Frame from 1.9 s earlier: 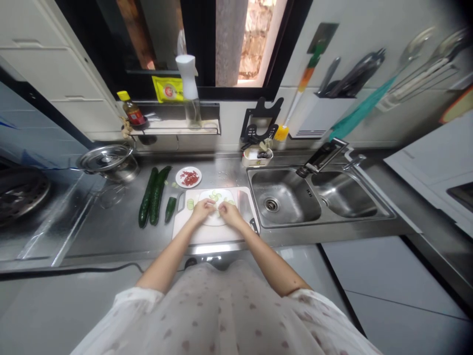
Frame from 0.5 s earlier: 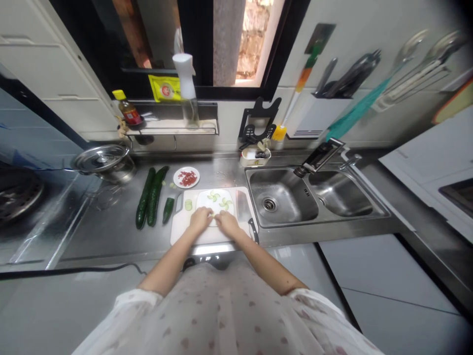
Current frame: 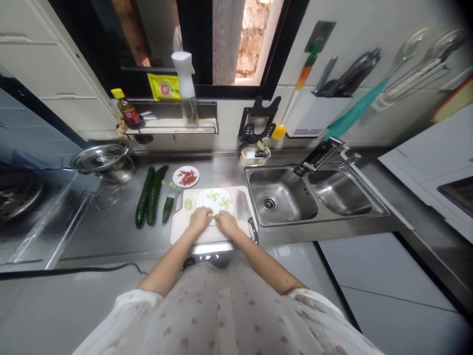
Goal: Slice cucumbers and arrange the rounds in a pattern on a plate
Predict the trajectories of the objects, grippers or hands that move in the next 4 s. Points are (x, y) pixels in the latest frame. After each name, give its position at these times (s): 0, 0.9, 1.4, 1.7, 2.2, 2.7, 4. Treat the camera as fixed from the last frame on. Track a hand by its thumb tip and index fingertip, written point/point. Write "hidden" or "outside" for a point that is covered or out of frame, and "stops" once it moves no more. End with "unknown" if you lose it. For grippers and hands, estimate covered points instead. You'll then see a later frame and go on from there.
thin cucumber slice: hidden hidden hidden hidden hidden (188, 203) (201, 203)
left hand: (211, 215)/(211, 213) (212, 215)/(212, 213) (212, 216)/(212, 213) (211, 216)/(212, 213) (192, 212)/(193, 207) (189, 205)/(184, 205) (201, 201)/(198, 199)
right hand: (217, 219)/(215, 220) (217, 220)/(215, 220) (217, 220)/(215, 219) (217, 220)/(215, 219) (218, 217)/(218, 218) (222, 218)/(218, 220) (213, 203)/(210, 197)

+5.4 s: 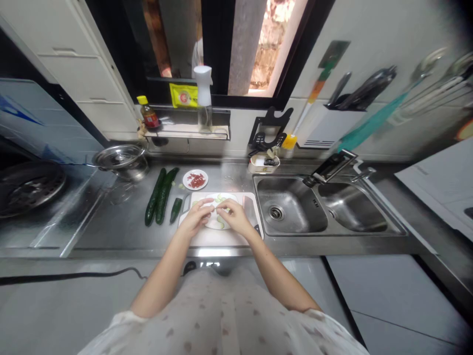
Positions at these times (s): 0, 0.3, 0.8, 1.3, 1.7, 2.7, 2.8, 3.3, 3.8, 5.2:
thin cucumber slice: (214, 209) (216, 210) (216, 209) (217, 208) (219, 215) (220, 221) stops
left hand: (215, 207)/(214, 200) (216, 210)/(215, 200) (216, 209)/(214, 201) (216, 208)/(213, 202) (216, 215)/(214, 213) (216, 220)/(215, 222) (216, 220)/(215, 222) (216, 227)/(220, 224) stops
right hand: (219, 209)/(217, 210) (219, 210)/(218, 212) (219, 210)/(219, 213) (220, 208)/(220, 210) (225, 212)/(222, 213) (224, 218)/(223, 220) (224, 218)/(223, 221) (224, 218)/(223, 219) (225, 218)/(224, 219) (225, 223)/(225, 224)

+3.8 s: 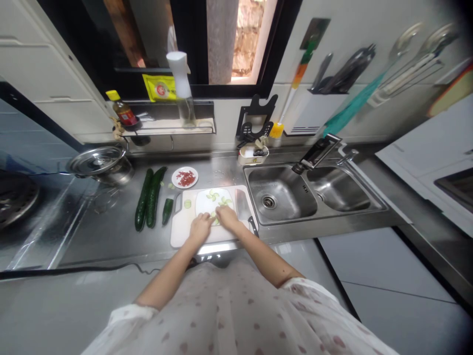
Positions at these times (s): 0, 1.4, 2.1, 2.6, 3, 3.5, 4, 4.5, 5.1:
thin cucumber slice: (187, 203) (187, 203) (187, 203) (187, 203) (187, 203) (187, 203) (187, 202) (189, 203) (198, 197)
left hand: (209, 223)/(215, 219) (210, 223)/(216, 219) (210, 222)/(215, 220) (210, 222)/(215, 220) (212, 219)/(213, 221) (184, 208)/(183, 205) (187, 205)/(185, 204) (190, 201)/(187, 202) (200, 199)/(196, 195)
right hand: (219, 214)/(218, 214) (219, 219)/(219, 219) (221, 215)/(220, 213) (221, 215)/(220, 212) (222, 215)/(220, 212) (223, 212)/(220, 210) (224, 212)/(220, 210) (223, 212)/(219, 212) (203, 198)/(201, 198)

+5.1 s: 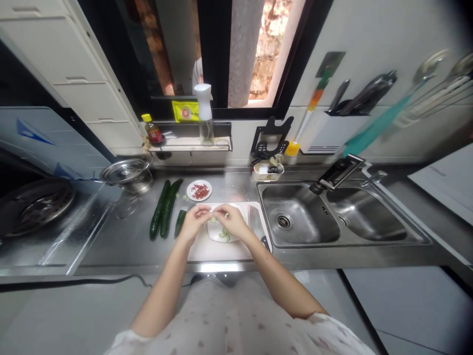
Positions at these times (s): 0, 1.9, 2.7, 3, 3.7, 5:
right hand: (216, 214)/(214, 214) (218, 213)/(217, 217) (220, 221)/(219, 224) (220, 219)/(219, 222) (219, 223)/(216, 222) (218, 224)/(216, 223)

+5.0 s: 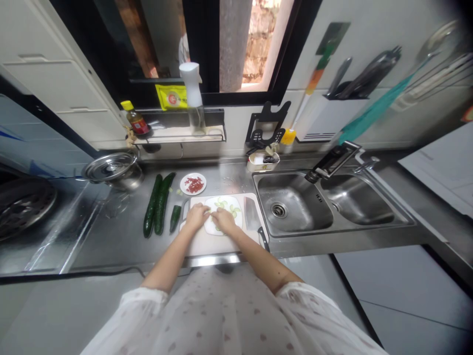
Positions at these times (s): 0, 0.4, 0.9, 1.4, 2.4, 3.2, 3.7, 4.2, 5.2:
thin cucumber slice: hidden hidden hidden hidden (195, 207) (195, 208) (198, 207) (204, 206) (211, 204)
left hand: (209, 212)/(209, 209) (209, 212)/(209, 209) (210, 212)/(209, 209) (194, 208)/(194, 205) (195, 210)/(193, 209) (194, 210)/(193, 208) (197, 207)/(195, 205) (204, 204)/(201, 201) (204, 201)/(207, 202)
right hand: (214, 217)/(212, 217) (215, 217)/(213, 217) (214, 216)/(212, 216) (223, 212)/(220, 208) (238, 221)/(233, 221) (236, 223)/(232, 224) (235, 223)/(231, 223) (229, 213)/(225, 211) (213, 200)/(212, 203)

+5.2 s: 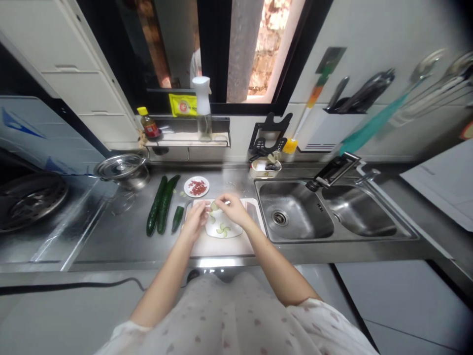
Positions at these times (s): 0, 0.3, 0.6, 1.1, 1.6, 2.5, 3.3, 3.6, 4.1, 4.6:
left hand: (208, 201)/(210, 203) (212, 203)/(219, 209) (213, 202)/(219, 207) (212, 207)/(211, 198) (213, 205)/(208, 199) (209, 209)/(207, 207) (206, 216)/(208, 215) (207, 216)/(209, 215) (208, 220)/(212, 216) (209, 221)/(212, 218)
right hand: (216, 201)/(215, 204) (216, 200)/(216, 204) (217, 201)/(217, 204) (216, 201)/(217, 205) (215, 203)/(215, 205) (217, 206)/(216, 208) (217, 211)/(216, 214) stops

